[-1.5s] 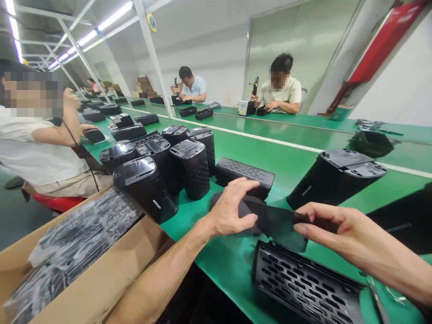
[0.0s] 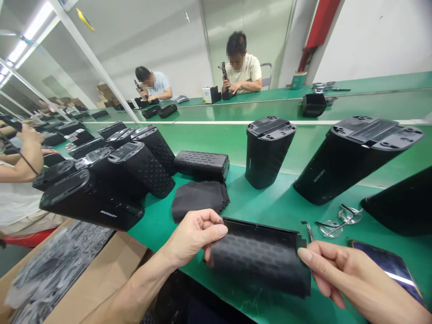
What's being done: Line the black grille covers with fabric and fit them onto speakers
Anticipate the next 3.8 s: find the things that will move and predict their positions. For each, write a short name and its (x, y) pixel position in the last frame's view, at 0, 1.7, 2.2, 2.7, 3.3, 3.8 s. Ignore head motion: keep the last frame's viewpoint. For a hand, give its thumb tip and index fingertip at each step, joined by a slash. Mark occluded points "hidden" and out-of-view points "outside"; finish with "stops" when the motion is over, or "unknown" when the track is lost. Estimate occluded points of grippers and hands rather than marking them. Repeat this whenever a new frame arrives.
black fabric sheet: (260, 261) (266, 262) (268, 278) (271, 279) stops
black slotted grille cover: (262, 234) (266, 268) (269, 280) (271, 282) (272, 276) (274, 279)
left hand: (229, 227)/(220, 230) (224, 227)/(214, 230) (232, 248)/(223, 234) (230, 245)/(226, 233) (234, 268)/(232, 218) (232, 255)/(233, 224)
right hand: (295, 247)/(319, 284) (304, 251)/(301, 243) unknown

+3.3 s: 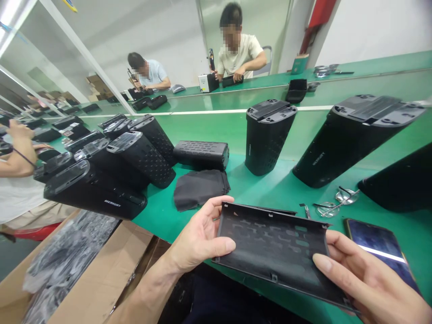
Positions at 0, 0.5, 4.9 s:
black slotted grille cover: (271, 250) (274, 253) (254, 149)
black Merkury speaker: (268, 137) (268, 137) (285, 184)
left hand: (237, 243)/(233, 200) (234, 233)/(234, 206) (147, 203)/(181, 140)
right hand: (313, 244)/(310, 232) (315, 232)/(315, 231) unknown

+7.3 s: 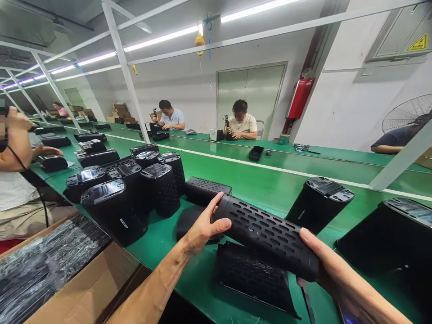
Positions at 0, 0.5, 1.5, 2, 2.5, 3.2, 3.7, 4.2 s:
black slotted grille cover: (263, 232) (264, 236) (270, 197) (272, 181) stops
black Merkury speaker: (265, 236) (266, 242) (271, 201) (272, 186) stops
black fabric sheet: hidden hidden (209, 220) (210, 220) (229, 230) hidden hidden hidden
black speaker with slotted grille: (205, 191) (205, 191) (205, 191) (205, 191) (205, 191) (205, 191) (211, 191) (216, 192)
left hand: (230, 219)/(226, 194) (226, 212)/(224, 194) (206, 223)/(202, 226) (207, 222)/(207, 228) (196, 233)/(201, 217) (200, 231)/(210, 216) (209, 210)/(217, 193) (226, 207)/(236, 185)
right hand: (296, 227)/(283, 226) (285, 241)/(278, 230) unknown

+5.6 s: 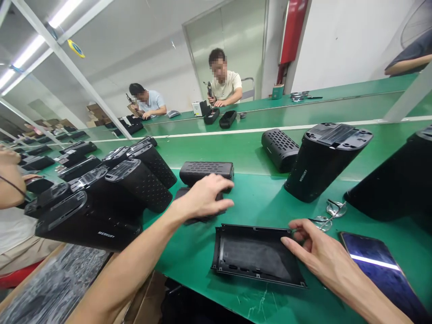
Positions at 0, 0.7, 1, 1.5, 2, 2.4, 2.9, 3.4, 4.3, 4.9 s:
black fabric sheet: (258, 254) (262, 252) (264, 269) (257, 258) (252, 261) (257, 263) (263, 276) (262, 275) (269, 276) (268, 276)
black slotted grille cover: (257, 257) (262, 255) (265, 272) (259, 261) (253, 263) (258, 265) (264, 278) (264, 278) (270, 279) (270, 278)
left hand: (232, 201)/(234, 186) (230, 227)/(224, 225) (228, 248)/(227, 231) (223, 237)/(217, 236) (221, 240)/(216, 236) (220, 242)/(218, 236) (222, 242)/(219, 237) (221, 245)/(220, 240) (228, 260)/(226, 241) (226, 264)/(225, 241)
right hand: (283, 235)/(289, 231) (284, 225)/(285, 224) (288, 242)/(287, 233) (280, 236)/(281, 230) (280, 242)/(283, 223) (292, 240)/(293, 230) (297, 259)/(300, 255) (296, 257)/(300, 247) (303, 257)/(307, 245) (303, 253)/(307, 246)

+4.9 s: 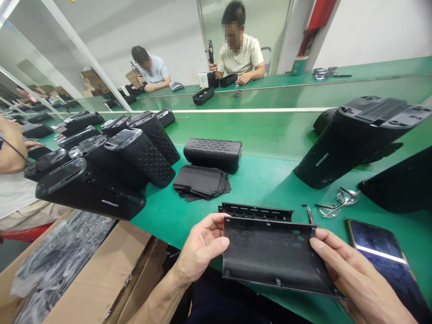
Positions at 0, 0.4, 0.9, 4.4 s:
black slotted grille cover: (273, 256) (272, 259) (270, 258) (224, 187)
black Merkury speaker: (354, 142) (354, 142) (354, 142) (259, 190)
left hand: (231, 239)/(230, 218) (226, 242)/(228, 219) (224, 244)/(225, 217) (184, 251)/(226, 182)

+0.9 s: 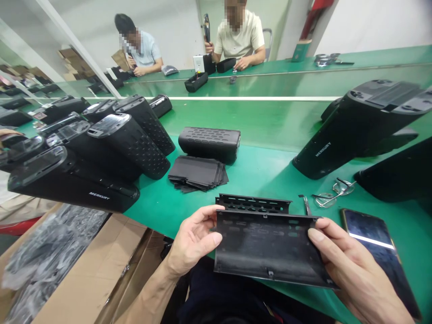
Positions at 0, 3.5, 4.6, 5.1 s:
black slotted grille cover: (267, 248) (224, 177) hidden hidden
black Merkury speaker: (354, 131) (260, 179) (305, 171) (327, 164)
left hand: (221, 236)/(222, 209) (178, 250)/(225, 172) (149, 222)/(111, 52) (155, 232)/(142, 77)

